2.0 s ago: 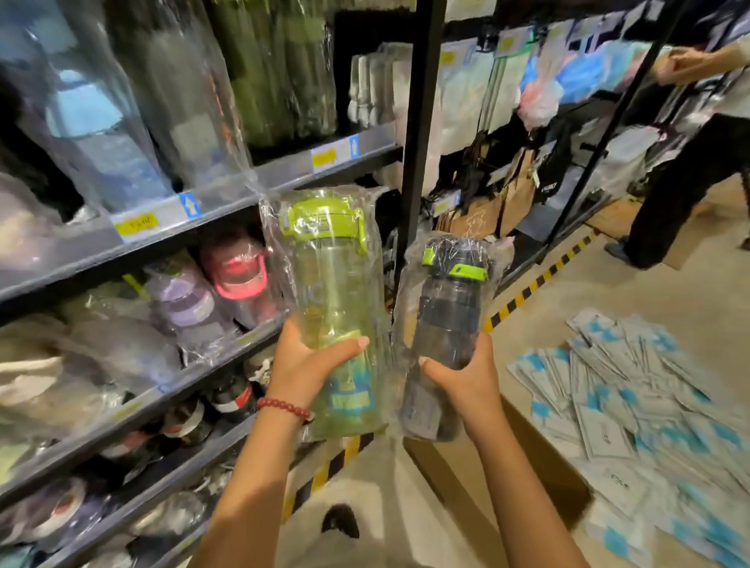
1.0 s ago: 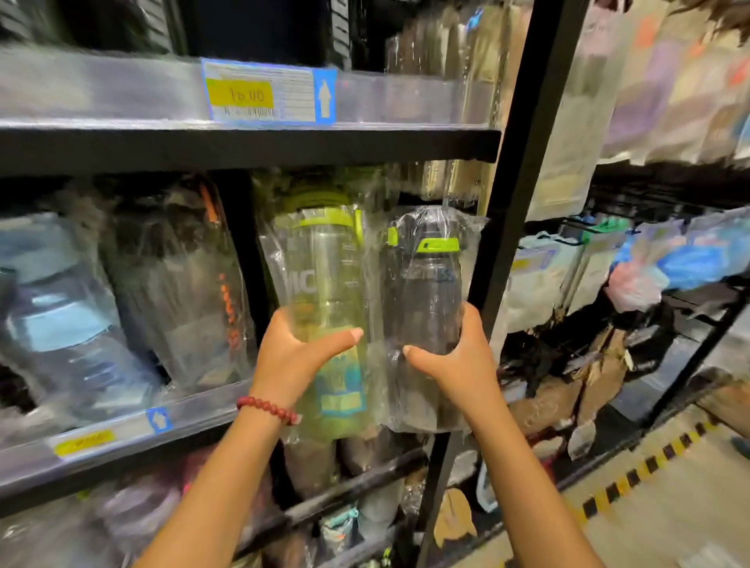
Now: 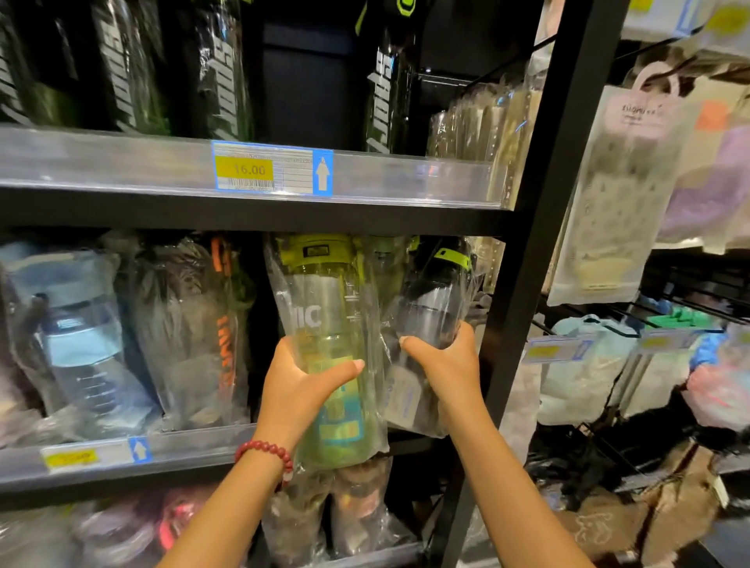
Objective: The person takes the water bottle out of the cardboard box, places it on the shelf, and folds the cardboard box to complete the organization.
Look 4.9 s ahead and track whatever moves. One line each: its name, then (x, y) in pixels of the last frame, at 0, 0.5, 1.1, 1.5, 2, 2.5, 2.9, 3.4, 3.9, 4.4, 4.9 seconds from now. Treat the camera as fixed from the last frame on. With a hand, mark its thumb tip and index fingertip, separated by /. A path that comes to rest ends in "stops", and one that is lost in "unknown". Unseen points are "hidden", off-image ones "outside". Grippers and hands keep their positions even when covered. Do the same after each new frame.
green water bottle in plastic wrap: (327, 348) (322, 340) (318, 339) (333, 327) (343, 312) (337, 309) (316, 306) (313, 306) (312, 322) (301, 327) (301, 328)
dark gray water bottle with lime latch in plastic wrap: (429, 336) (427, 335) (428, 373) (443, 412) (444, 420) (439, 416) (437, 415) (432, 414) (414, 405) (402, 349) (400, 324)
left hand: (363, 364)/(330, 332) (358, 352)/(322, 322) (356, 350)/(311, 319) (374, 339)/(327, 325) (390, 325)/(325, 318) (388, 326)/(325, 319) (362, 322)/(299, 318) (358, 326)/(315, 321) (346, 362)/(327, 342) (333, 380)/(313, 338) (334, 381)/(300, 334)
right hand: (398, 335)/(443, 316) (400, 334)/(442, 318) (401, 391)/(440, 348) (420, 433)/(449, 390) (425, 446)/(448, 396) (418, 444)/(443, 396) (412, 440)/(441, 393) (409, 439)/(437, 392) (389, 430)/(420, 383) (381, 361)/(413, 338) (381, 322)/(409, 312)

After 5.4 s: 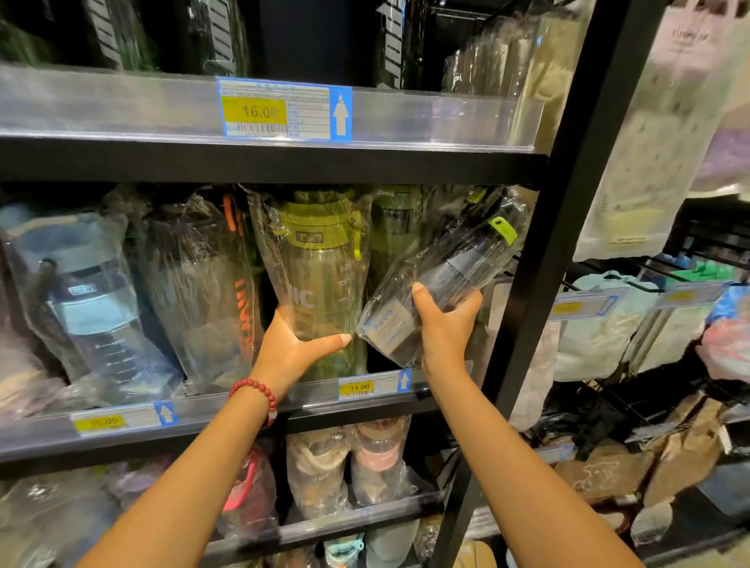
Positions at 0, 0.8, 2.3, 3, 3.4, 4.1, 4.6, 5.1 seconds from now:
green water bottle in plastic wrap: (319, 287) (320, 290) (322, 290) (337, 295) stops
dark gray water bottle with lime latch in plastic wrap: (439, 281) (417, 285) (411, 285) (416, 291) stops
left hand: (353, 341)/(315, 297) (354, 344)/(315, 302) (352, 346)/(308, 306) (154, 344)/(116, 327) (95, 353)/(11, 315) (136, 349)/(94, 331) (122, 359)/(94, 321) outside
right hand: (415, 285)/(462, 276) (391, 329)/(444, 279) (376, 339)/(434, 286) (324, 318)/(370, 274) (186, 346)/(247, 289) (169, 339)/(241, 318) (166, 342)/(249, 305) outside/(62, 352)

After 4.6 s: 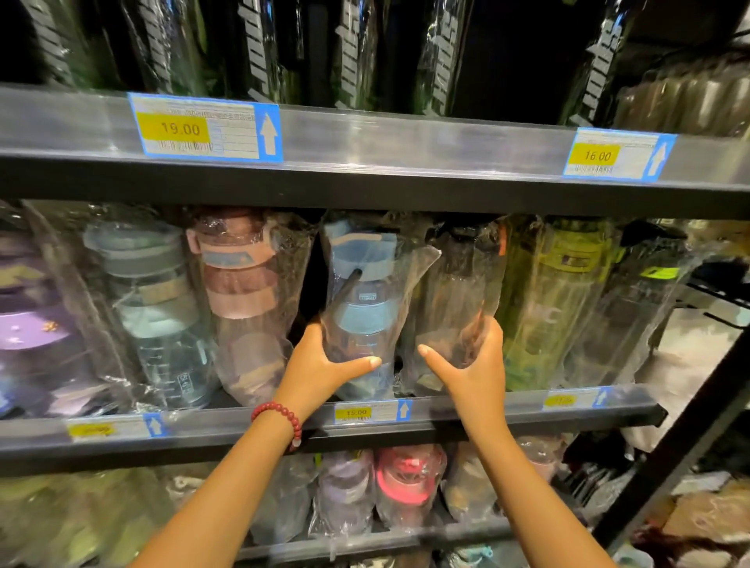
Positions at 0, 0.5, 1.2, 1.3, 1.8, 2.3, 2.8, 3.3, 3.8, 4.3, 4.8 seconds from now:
left hand: (378, 358)/(344, 323) (226, 352)/(186, 332) (192, 341)/(108, 323) (198, 338)/(115, 325) (201, 348)/(146, 334) (194, 355)/(147, 335) (22, 403)/(30, 364) outside outside outside outside
right hand: (417, 346)/(468, 316) (348, 394)/(378, 351) (232, 355)/(288, 329) (232, 353)/(286, 339) (229, 350)/(275, 348) (231, 352)/(273, 324) (224, 354)/(284, 334) outside/(57, 318) outside/(68, 341) (1, 352)/(76, 333) (14, 368)/(87, 332)

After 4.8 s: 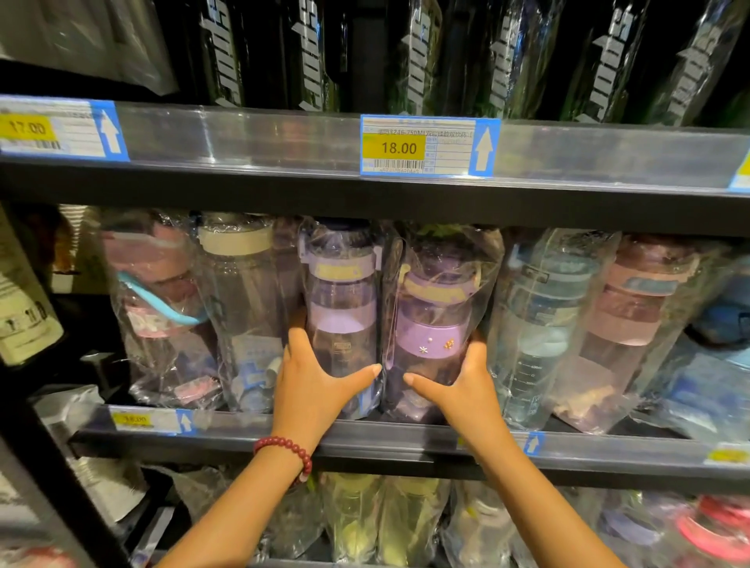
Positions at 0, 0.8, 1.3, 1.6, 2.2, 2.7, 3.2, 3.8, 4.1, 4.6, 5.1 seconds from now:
left hand: (376, 366)/(316, 344) (368, 368)/(322, 345) (359, 381)/(297, 321) (360, 385)/(305, 326) (278, 538)/(218, 478) unknown
right hand: (405, 374)/(449, 345) (397, 375)/(444, 353) (400, 385)/(458, 337) (408, 395)/(459, 336) (370, 533)/(363, 462) outside unknown

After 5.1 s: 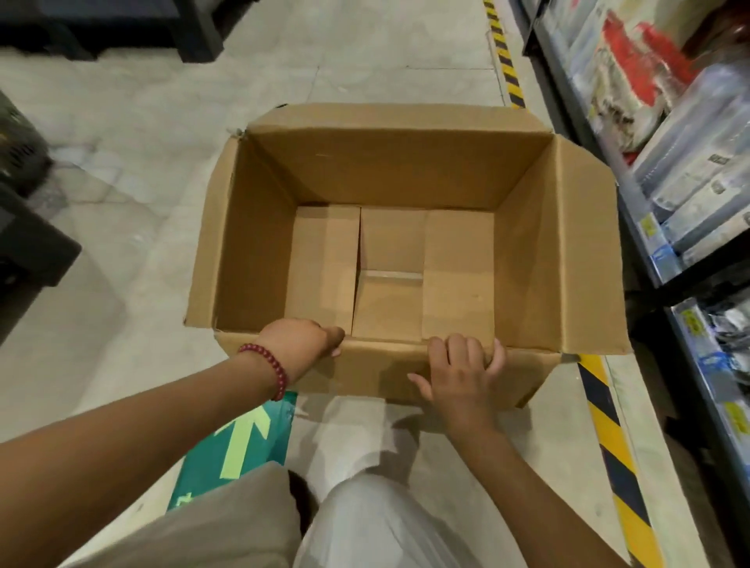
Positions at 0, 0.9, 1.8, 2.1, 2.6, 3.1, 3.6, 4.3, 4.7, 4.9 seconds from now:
large brown cardboard box: (395, 252) (392, 238) (390, 275) (391, 296) (380, 317) (350, 299) (342, 299) stops
left hand: (324, 357)/(338, 338) (338, 363)/(347, 341) (364, 308)/(364, 278) (354, 224)/(347, 154) (325, 231)/(341, 199) (294, 263)/(300, 216) (267, 288)/(282, 226) (322, 275)/(300, 229) (206, 252)/(178, 264) (204, 262)/(168, 269)
right hand: (413, 378)/(439, 348) (494, 360)/(537, 345) (525, 350)/(537, 371) (522, 387)/(537, 413) (521, 411)/(522, 419) (440, 384)/(440, 382) (476, 330)/(514, 297) (490, 264)/(511, 242) (480, 275)/(506, 244) (484, 276)/(507, 246)

